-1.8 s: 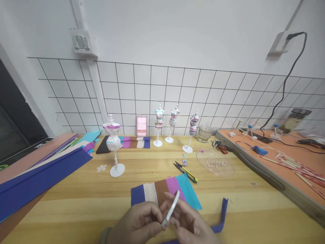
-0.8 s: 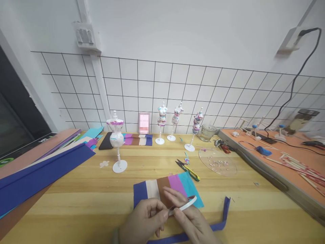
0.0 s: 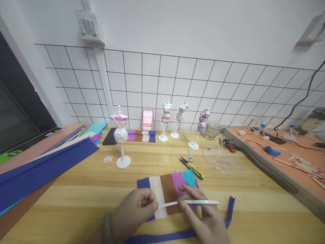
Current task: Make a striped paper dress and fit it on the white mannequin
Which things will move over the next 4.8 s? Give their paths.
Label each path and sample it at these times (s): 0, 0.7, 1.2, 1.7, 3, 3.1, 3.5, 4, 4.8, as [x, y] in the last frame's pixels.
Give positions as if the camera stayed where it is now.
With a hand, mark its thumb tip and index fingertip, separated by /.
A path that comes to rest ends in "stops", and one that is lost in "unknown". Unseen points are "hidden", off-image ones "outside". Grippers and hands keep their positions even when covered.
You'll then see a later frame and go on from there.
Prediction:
white tape roll: [200, 202] [194, 201] [193, 202] [194, 201] [193, 200] stops
left hand: [159, 206]/[156, 210] [138, 217]/[139, 222] [137, 219]/[138, 224] [141, 216]/[142, 224] [135, 224]/[136, 225] [135, 224]/[136, 225] [135, 222]/[135, 226] [135, 224]/[134, 229] [135, 220]/[138, 233]
right hand: [181, 203]/[180, 188] [174, 206]/[175, 215] [174, 205]/[177, 215] [176, 206]/[178, 215] [176, 210]/[181, 218] stops

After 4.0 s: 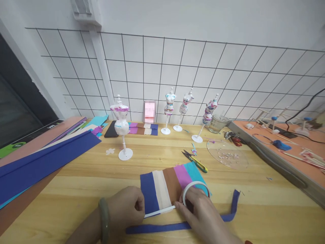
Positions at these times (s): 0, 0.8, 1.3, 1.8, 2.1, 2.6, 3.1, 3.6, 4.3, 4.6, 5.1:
left hand: [138, 215]/[137, 219] [138, 211]/[140, 223] [136, 215]/[136, 222] [135, 215]/[135, 221] [134, 216]/[136, 221] [134, 217]/[135, 220] [135, 216]/[135, 218] [135, 217]/[135, 219] [134, 217]/[136, 220] [135, 215]/[137, 221] [141, 207]/[132, 213]

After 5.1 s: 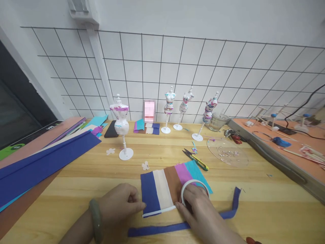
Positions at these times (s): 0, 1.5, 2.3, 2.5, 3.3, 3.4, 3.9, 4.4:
white tape roll: [194, 190] [194, 191] [195, 190] [196, 190] [196, 190] [196, 190] [204, 188] [206, 180]
left hand: [143, 206]/[134, 213] [145, 214]/[139, 211] [144, 215]/[139, 212] [144, 214]/[139, 212] [157, 214]/[156, 209] [165, 214]/[169, 212] [171, 211]/[179, 209] [169, 210]/[179, 209]
right hand: [180, 203]/[185, 209] [181, 202]/[184, 207] [184, 202]/[185, 206] [184, 201]/[186, 206] [188, 200]/[185, 205] [188, 201]/[185, 205] [189, 197]/[193, 203] [192, 187]/[194, 163]

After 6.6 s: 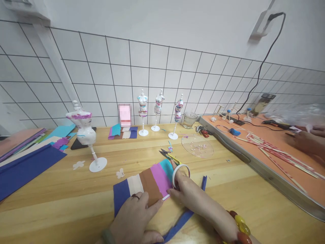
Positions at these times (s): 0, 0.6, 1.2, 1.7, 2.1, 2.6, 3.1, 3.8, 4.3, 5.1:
white tape roll: [181, 176] [181, 175] [181, 175] [181, 175] [182, 174] [182, 174] [182, 173] [182, 173] [174, 179] [171, 185]
large striped paper sheet: [150, 186] [150, 186] [150, 186] [150, 186] [150, 186] [150, 186] [150, 185] [143, 187] [136, 194] [120, 207]
left hand: [166, 242]/[164, 202] outside/[166, 198] [138, 219]/[146, 203] unknown
right hand: [171, 190]/[169, 162] [172, 190]/[169, 163] [172, 190]/[169, 164] [172, 190]/[168, 163] [171, 188]/[169, 164] [171, 187]/[169, 162] [171, 185]/[168, 169] [170, 183]/[170, 183] [160, 189]/[158, 183] [157, 197]/[151, 182]

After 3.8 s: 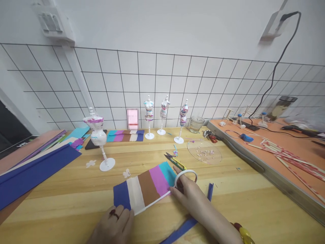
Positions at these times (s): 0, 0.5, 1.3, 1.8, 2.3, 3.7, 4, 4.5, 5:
white tape roll: [186, 178] [177, 183] [174, 189] [171, 189] [174, 183] stops
large striped paper sheet: [148, 188] [140, 194] [126, 205] stops
right hand: [173, 187]/[174, 187] [163, 192]/[162, 185] [160, 199]/[155, 184] [163, 200]/[158, 186] [166, 195]/[160, 183] [166, 195]/[163, 192] [166, 193]/[163, 190] [167, 194]/[163, 188] [168, 194]/[165, 192]

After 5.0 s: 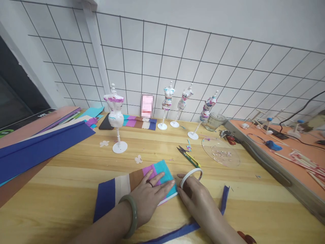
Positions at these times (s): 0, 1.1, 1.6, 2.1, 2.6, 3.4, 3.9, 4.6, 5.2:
white tape roll: [191, 177] [191, 177] [185, 174] [184, 175] [184, 175] [184, 175] [184, 175] [184, 175] [192, 177]
large striped paper sheet: [137, 189] [137, 189] [137, 189] [137, 189] [137, 189] [144, 177] [142, 176] [144, 171] [146, 170]
left hand: [151, 201]/[174, 182] [153, 187]/[163, 170] [159, 207]/[168, 181] [159, 213]/[169, 199] [162, 214]/[169, 200] [136, 168]/[138, 163] [116, 169]/[101, 177] [123, 163]/[120, 153] [120, 161]/[120, 146]
right hand: [181, 188]/[178, 185] [182, 187]/[176, 183] [182, 186]/[177, 178] [181, 196]/[175, 202] [183, 196]/[180, 201] [184, 192]/[177, 198] [170, 195]/[165, 197] [175, 192]/[174, 189] [193, 187]/[192, 193]

